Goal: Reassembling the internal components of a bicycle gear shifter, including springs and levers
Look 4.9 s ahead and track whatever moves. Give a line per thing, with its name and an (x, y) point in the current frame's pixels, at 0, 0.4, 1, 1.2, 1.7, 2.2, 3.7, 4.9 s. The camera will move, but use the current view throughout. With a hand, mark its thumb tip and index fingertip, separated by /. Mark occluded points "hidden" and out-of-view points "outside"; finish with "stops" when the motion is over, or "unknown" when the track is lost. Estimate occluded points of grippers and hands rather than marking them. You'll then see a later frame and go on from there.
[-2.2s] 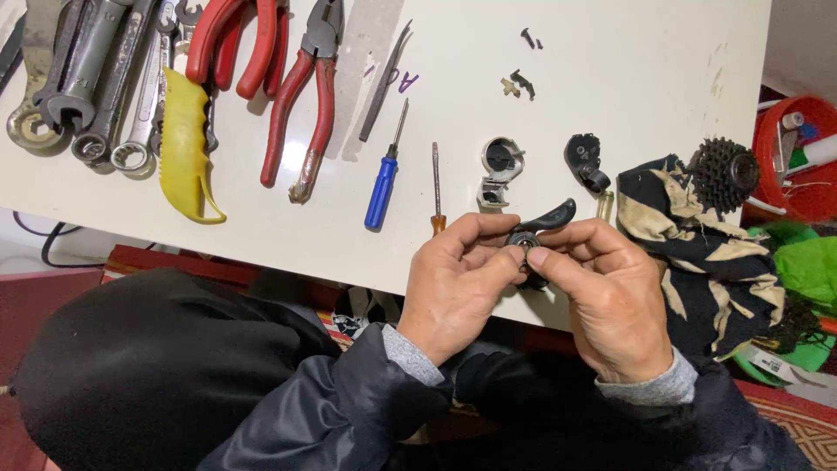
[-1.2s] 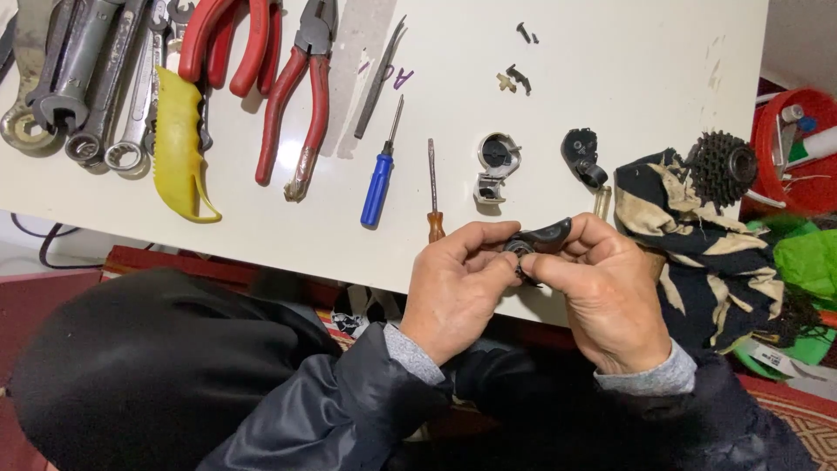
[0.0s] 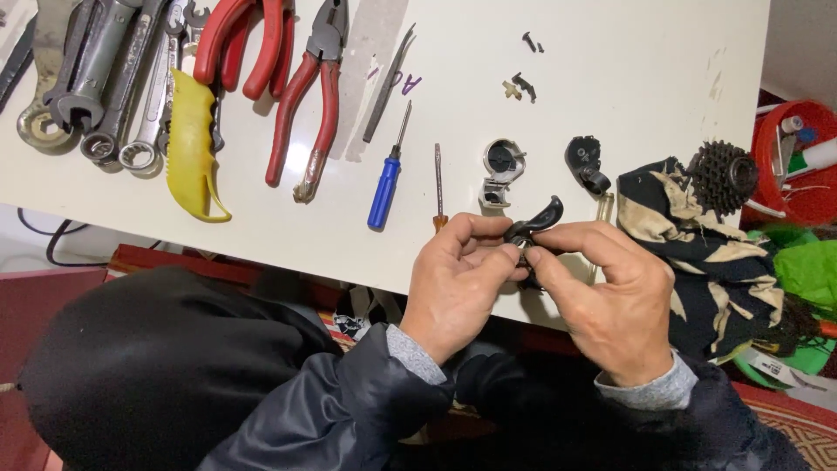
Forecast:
black shifter lever with ratchet ring: (531, 226) (536, 227) (538, 226) (539, 227) (536, 222) (531, 222) (513, 229) (528, 233)
left hand: (513, 248)/(511, 233) (514, 248)/(515, 233) (522, 255)/(526, 222) (523, 257)/(528, 225) (527, 259)/(522, 221) (517, 255)/(518, 216) (513, 254)/(512, 215) (518, 259)/(525, 224)

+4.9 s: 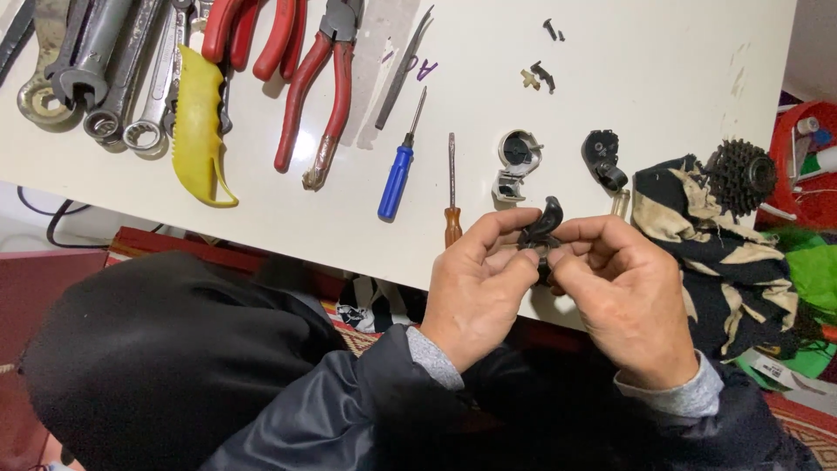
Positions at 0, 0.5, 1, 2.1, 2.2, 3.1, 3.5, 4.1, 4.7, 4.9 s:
black shifter lever with ratchet ring: (543, 228) (543, 233) (543, 230) (540, 235) (538, 235) (550, 237) (554, 242) (554, 239) (533, 234) (528, 235)
right hand: (557, 256)/(552, 239) (554, 261)/(552, 248) (567, 253)/(561, 239) (561, 259)/(555, 243) (559, 259)/(554, 243) (557, 248)/(558, 252) (555, 252)/(552, 250) (560, 246)/(556, 253) (547, 267)/(540, 246) (544, 270)/(536, 244)

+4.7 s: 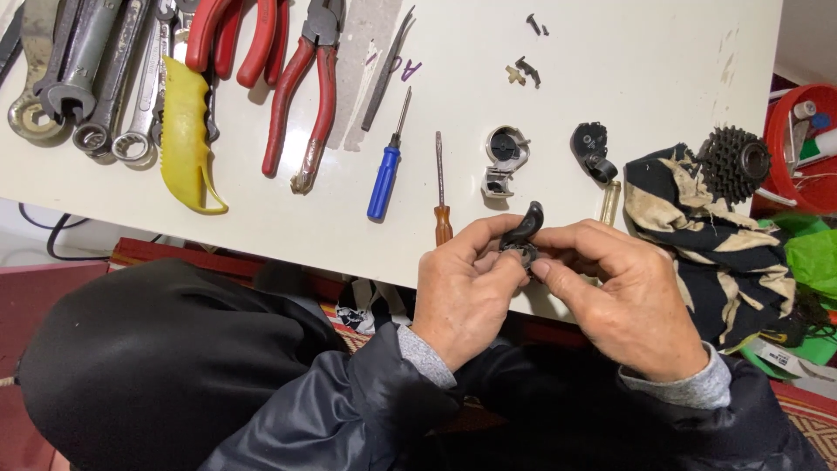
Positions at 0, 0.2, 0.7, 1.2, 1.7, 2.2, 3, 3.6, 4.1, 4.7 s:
black shifter lever with ratchet ring: (523, 232) (519, 232) (522, 230) (524, 233) (496, 216) (509, 220) (505, 216) (508, 218) (516, 225) (520, 224)
round black shifter body: hidden hidden hidden hidden (540, 263) (540, 263) (545, 268) (553, 264) (560, 263) (571, 251)
left hand: (520, 254)/(527, 223) (516, 253)/(523, 224) (527, 255)/(527, 223) (527, 257)/(525, 226) (503, 236)/(497, 197) (503, 238)/(506, 200) (498, 232)/(501, 197) (508, 239)/(505, 203) (516, 246)/(515, 207) (523, 244)/(517, 204)
right hand: (538, 263)/(530, 243) (536, 267)/(527, 241) (540, 267)/(533, 242) (538, 268)/(532, 245) (577, 260)/(581, 217) (544, 295)/(563, 248) (536, 292)/(557, 250) (541, 293)/(565, 247) (550, 293)/(567, 243) (560, 288)/(565, 225)

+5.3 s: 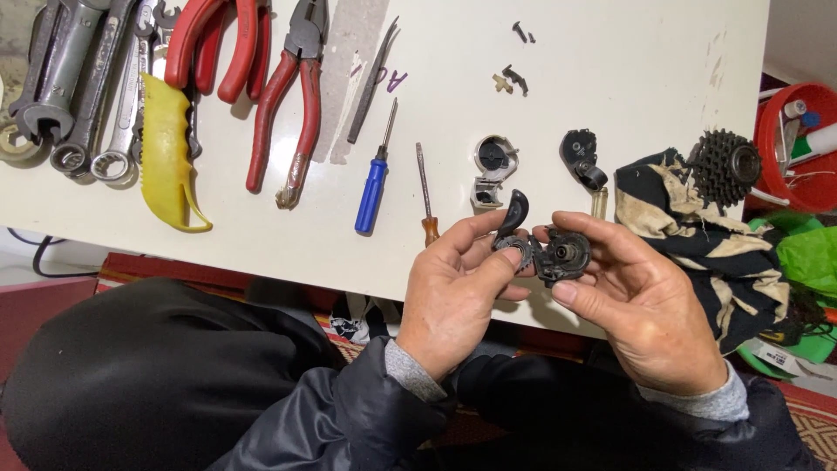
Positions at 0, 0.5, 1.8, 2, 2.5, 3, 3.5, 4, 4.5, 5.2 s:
black shifter lever with ratchet ring: (513, 232) (512, 226) (551, 227) (550, 227) (540, 222) (543, 215) (542, 216) (532, 219) stops
left hand: (517, 252)/(512, 214) (508, 248)/(506, 208) (538, 269)/(539, 217) (545, 272)/(541, 216) (535, 264)/(530, 214) (533, 263)/(532, 208) (531, 263)/(531, 206) (525, 252)/(526, 207) (521, 252)/(527, 209) (525, 255)/(527, 217)
right hand: (557, 292)/(558, 218) (547, 294)/(553, 236) (563, 290)/(559, 225) (574, 284)/(566, 224) (590, 264)/(560, 218) (594, 263)/(565, 213) (598, 257)/(567, 215) (600, 260)/(567, 214) (597, 266)/(567, 217) (599, 258)/(558, 226)

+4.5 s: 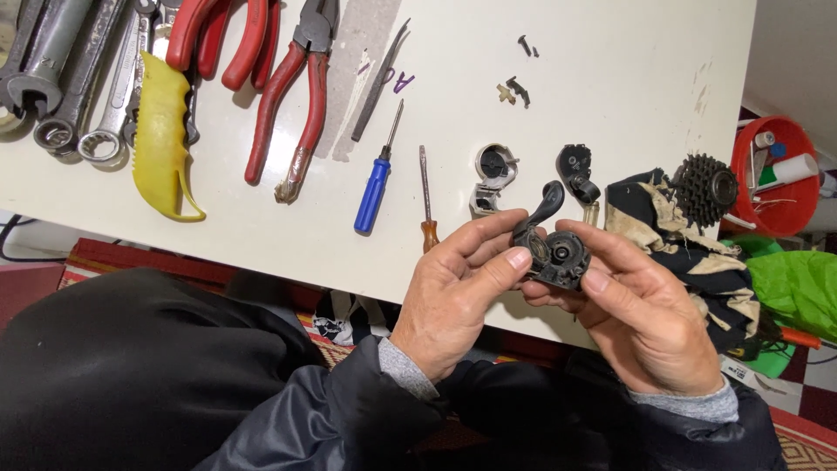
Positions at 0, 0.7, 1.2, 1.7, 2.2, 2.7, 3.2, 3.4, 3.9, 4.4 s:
round black shifter body: (562, 259) (561, 261) (562, 261) (560, 262) (558, 263) (548, 264) (545, 270) (544, 267) stops
right hand: (592, 274)/(563, 225) (594, 267)/(554, 234) (597, 261)/(556, 232) (593, 267)/(557, 233) (589, 272)/(558, 232) (569, 278)/(568, 244) (564, 282)/(562, 248) (564, 280)/(565, 245) (550, 303)/(564, 230) (546, 304)/(568, 232)

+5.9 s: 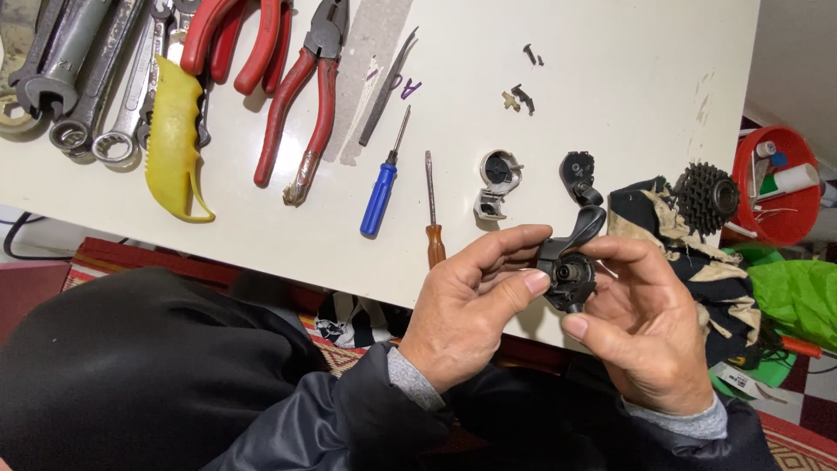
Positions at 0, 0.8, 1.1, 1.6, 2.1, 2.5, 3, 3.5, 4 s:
black shifter lever with ratchet ring: (565, 243) (557, 237) (562, 241) (555, 241) (547, 242) (548, 245) (547, 248) (545, 254) (550, 259)
round black shifter body: (570, 279) (559, 273) (558, 277) (550, 278) (543, 280) (541, 281) (543, 281) (549, 274) (554, 276)
left hand: (542, 278)/(547, 231) (540, 276)/(538, 233) (540, 275)/(544, 235) (535, 272)/(540, 237) (530, 264)/(533, 249) (528, 268)/(530, 252) (529, 267)/(530, 251) (529, 274)/(527, 259) (531, 279)/(531, 264)
right hand: (569, 321)/(588, 249) (549, 312)/(579, 251) (550, 315)/(575, 257) (544, 322)/(569, 261) (536, 316)/(557, 259) (537, 315)/(556, 263) (536, 307)/(555, 266) (541, 291)/(560, 263) (541, 298)/(566, 249)

